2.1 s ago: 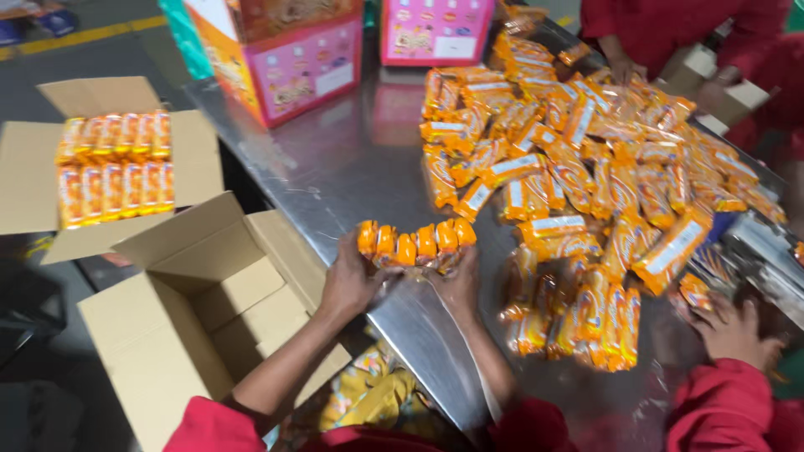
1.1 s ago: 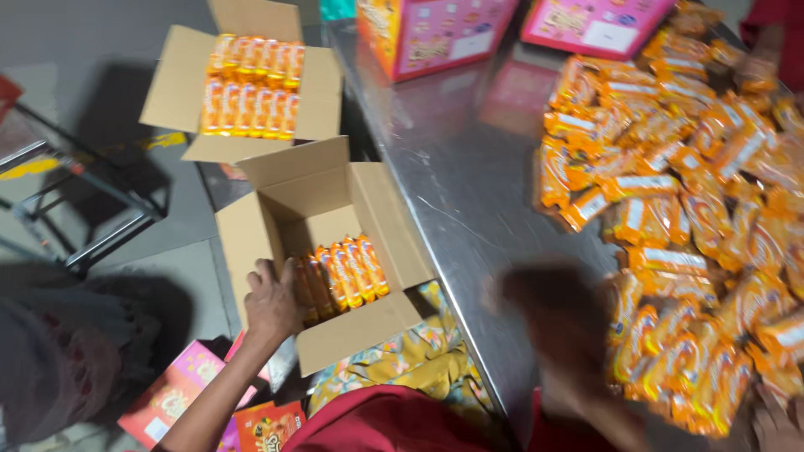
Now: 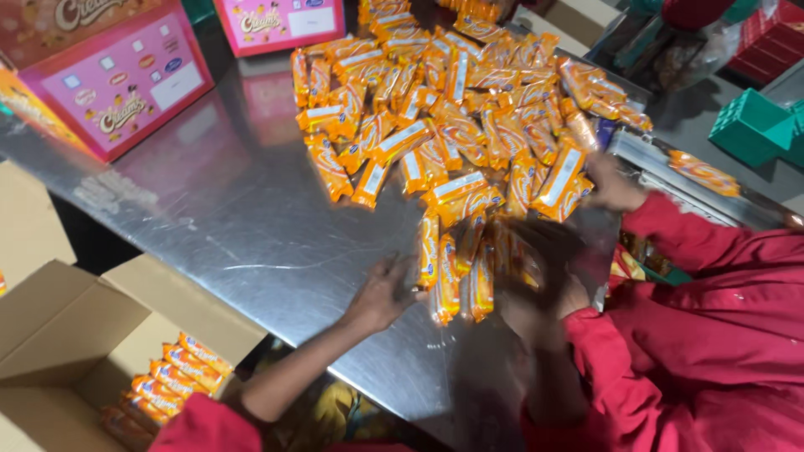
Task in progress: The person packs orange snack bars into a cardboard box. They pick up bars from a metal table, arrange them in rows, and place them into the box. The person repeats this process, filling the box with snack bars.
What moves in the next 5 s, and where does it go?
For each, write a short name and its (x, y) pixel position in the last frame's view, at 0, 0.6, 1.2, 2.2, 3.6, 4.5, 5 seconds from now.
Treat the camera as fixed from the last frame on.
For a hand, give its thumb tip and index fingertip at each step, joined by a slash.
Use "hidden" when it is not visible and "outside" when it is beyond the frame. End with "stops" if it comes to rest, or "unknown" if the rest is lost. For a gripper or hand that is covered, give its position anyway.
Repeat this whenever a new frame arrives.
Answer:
row of orange snack bars: (462, 270) (453, 270) (374, 289) (91, 321) (121, 342) (124, 351) (124, 351)
row of orange snack bars: hidden hidden hidden hidden hidden (401, 253) (440, 268)
left hand: (423, 295)/(413, 253) (443, 297)/(425, 256) (346, 286)/(301, 248) (73, 362)/outside (141, 387)/(133, 375) (266, 262)/(255, 237) (418, 275)/(406, 251)
right hand: (481, 255)/(482, 232) (475, 268)/(494, 237) (418, 254)/(426, 232) (160, 314)/(160, 245) (87, 312)/(79, 280) (386, 275)/(406, 248) (443, 269)/(442, 268)

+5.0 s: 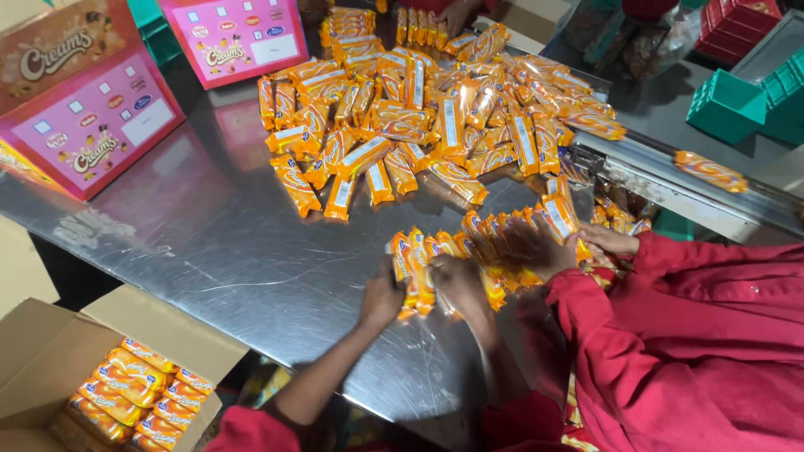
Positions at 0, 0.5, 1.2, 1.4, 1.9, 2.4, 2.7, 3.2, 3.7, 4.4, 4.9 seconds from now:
row of orange snack bars: (427, 270) (402, 283) (339, 301) (265, 303) (164, 424) (168, 415) stops
row of orange snack bars: hidden hidden (480, 275) (480, 275) (480, 275) (405, 268) (383, 269) (386, 273) (377, 282) (289, 290) (46, 392)
left hand: (405, 278)/(392, 256) (376, 269)/(347, 254) (292, 338)/(242, 307) (208, 365)/(130, 357) outside (137, 425)/(98, 397) (274, 294)/(254, 273) (351, 270)/(332, 257) (330, 282)/(314, 277) (254, 329)/(188, 306) (15, 433)/outside
right hand: (430, 271)/(429, 269) (429, 272)/(443, 242) (359, 305)/(375, 269) (268, 330)/(278, 289) (175, 399)/(150, 371) (508, 219)/(535, 200) (481, 239)/(477, 217) (430, 259)/(427, 238) (404, 267)/(419, 255) (304, 305)/(318, 261) (93, 348)/(79, 315)

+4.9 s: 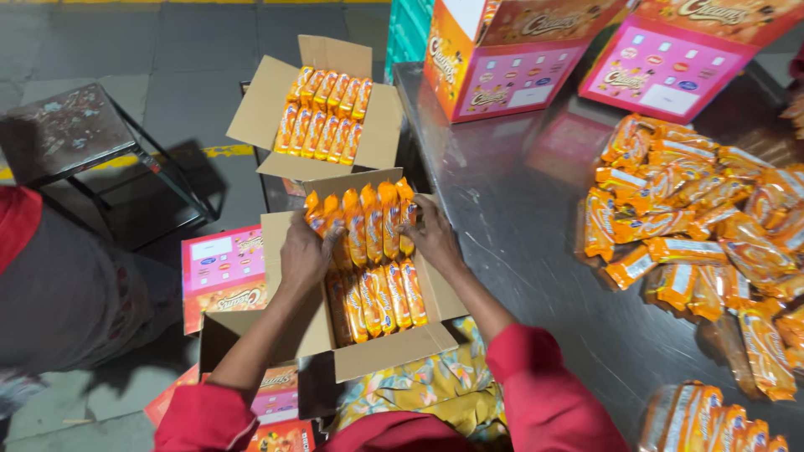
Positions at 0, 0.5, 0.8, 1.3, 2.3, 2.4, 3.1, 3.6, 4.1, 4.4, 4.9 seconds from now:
row of orange snack bars: (362, 223) (359, 227) (352, 237) (372, 234) stops
row of orange snack bars: (697, 424) (697, 424) (697, 424) (707, 437) (604, 383) (586, 373) (386, 291) (396, 311) (425, 299) stops
row of orange snack bars: hidden hidden hidden hidden hidden hidden hidden hidden (638, 282) (608, 288) (622, 294)
left hand: (339, 235)/(304, 211) (369, 281)/(349, 228) (381, 278)/(359, 245) (386, 269)/(374, 242) (622, 370)/(587, 332) (602, 363)/(568, 323) (346, 296)/(334, 267) (385, 294)/(362, 292) (421, 270)/(400, 241) (594, 329)/(598, 296) (612, 344)/(615, 305)
right hand: (406, 222)/(417, 196) (375, 267)/(364, 221) (355, 278)/(357, 235) (712, 369)/(727, 364) (649, 378)/(667, 369) (616, 372)/(661, 365) (422, 287)/(420, 257) (399, 281)/(402, 255) (625, 291)/(660, 267) (609, 321)/(638, 300) (702, 276)/(704, 288)

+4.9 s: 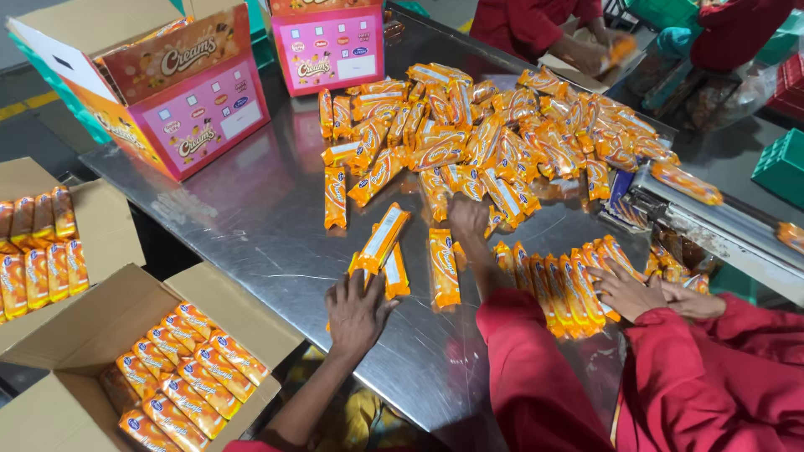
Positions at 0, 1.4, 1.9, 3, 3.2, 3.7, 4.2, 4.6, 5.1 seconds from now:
row of orange snack bars: (379, 261) (384, 260) (375, 260) (408, 311) (403, 307) (369, 289) (170, 311) (74, 370) (78, 365)
left hand: (398, 305)/(380, 273) (398, 297)/(388, 264) (384, 284)/(367, 278) (409, 353)/(394, 321) (388, 342)/(369, 311) (344, 286)/(308, 283) (147, 344)/(55, 357) (48, 395)/outside (47, 375)/(2, 371)
right hand: (447, 199)/(457, 206) (746, 169)/(795, 136) (481, 216)/(500, 187) (446, 320)/(465, 293) (417, 325)/(431, 297) (400, 268)/(413, 255) (230, 297)/(256, 247) (111, 351)/(96, 294) (129, 355)/(122, 300)

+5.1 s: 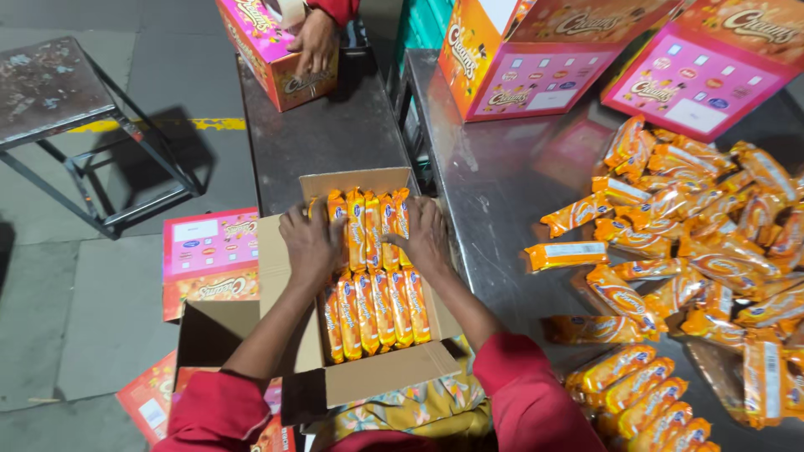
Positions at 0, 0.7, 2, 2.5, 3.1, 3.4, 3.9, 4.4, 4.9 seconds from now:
row of orange snack bars: (364, 230) (392, 248) (392, 248) (392, 248) (392, 248) (392, 248) (392, 248) (392, 248) hidden
row of orange snack bars: (634, 402) (634, 402) (587, 336) (395, 319) stops
row of orange snack bars: hidden outside outside outside outside (647, 427) (595, 391) (603, 348) (368, 232)
left hand: (345, 222)/(326, 199) (379, 238)/(371, 214) (555, 337)/(514, 286) (378, 306)/(351, 272) (375, 309)/(370, 288) (459, 383)/(464, 354) (592, 390)/(551, 325) (592, 367)/(558, 295) (361, 240)/(309, 215)
right hand: (383, 241)/(409, 200) (458, 283)/(466, 251) (596, 358)/(656, 340) (411, 296)/(416, 258) (538, 354)/(560, 323) (717, 444)/(762, 438) (625, 394)/(664, 389) (590, 370)/(655, 359) (401, 241)/(432, 203)

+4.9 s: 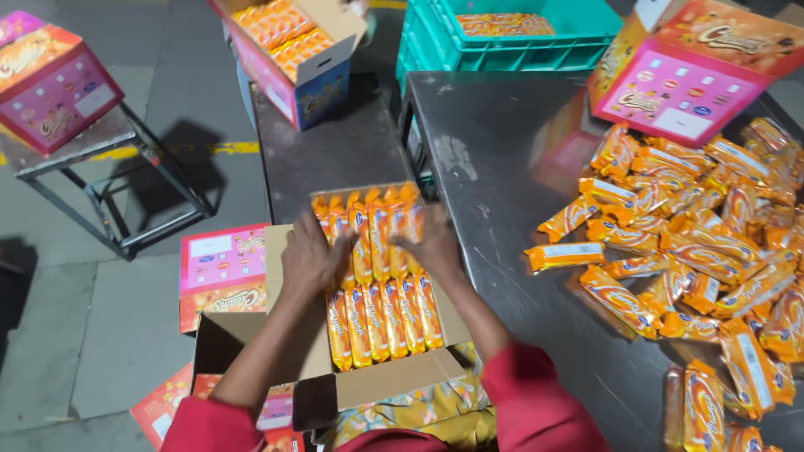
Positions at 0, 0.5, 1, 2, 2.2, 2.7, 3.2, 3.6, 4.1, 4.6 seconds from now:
open cardboard box: (371, 295) (369, 260) (348, 196) (352, 130) stops
open cardboard box: (245, 358) (245, 358) (235, 359) (326, 319) (329, 296) (400, 276) (418, 279) (441, 271) stops
row of orange snack bars: (368, 232) (360, 98) stops
row of orange snack bars: hidden hidden hidden (647, 373) (647, 373) (647, 373) (647, 373) (631, 381) (610, 361) (562, 342)
left hand: (359, 232)/(313, 208) (344, 214)/(307, 192) (210, 331)/(153, 335) (288, 300)/(266, 251) (261, 276)/(262, 259) (329, 265)/(338, 262) (343, 233)/(334, 222) (573, 350)/(602, 325) (561, 345)/(548, 315) (565, 333)/(529, 289)
right hand: (397, 237)/(427, 202) (366, 388)/(350, 326) (344, 274)/(326, 244) (372, 328)/(385, 268) (415, 304)/(424, 262) (439, 331)/(433, 318) (445, 393)/(442, 364) (647, 380)/(681, 376) (605, 368)/(644, 361) (582, 351)/(616, 354)

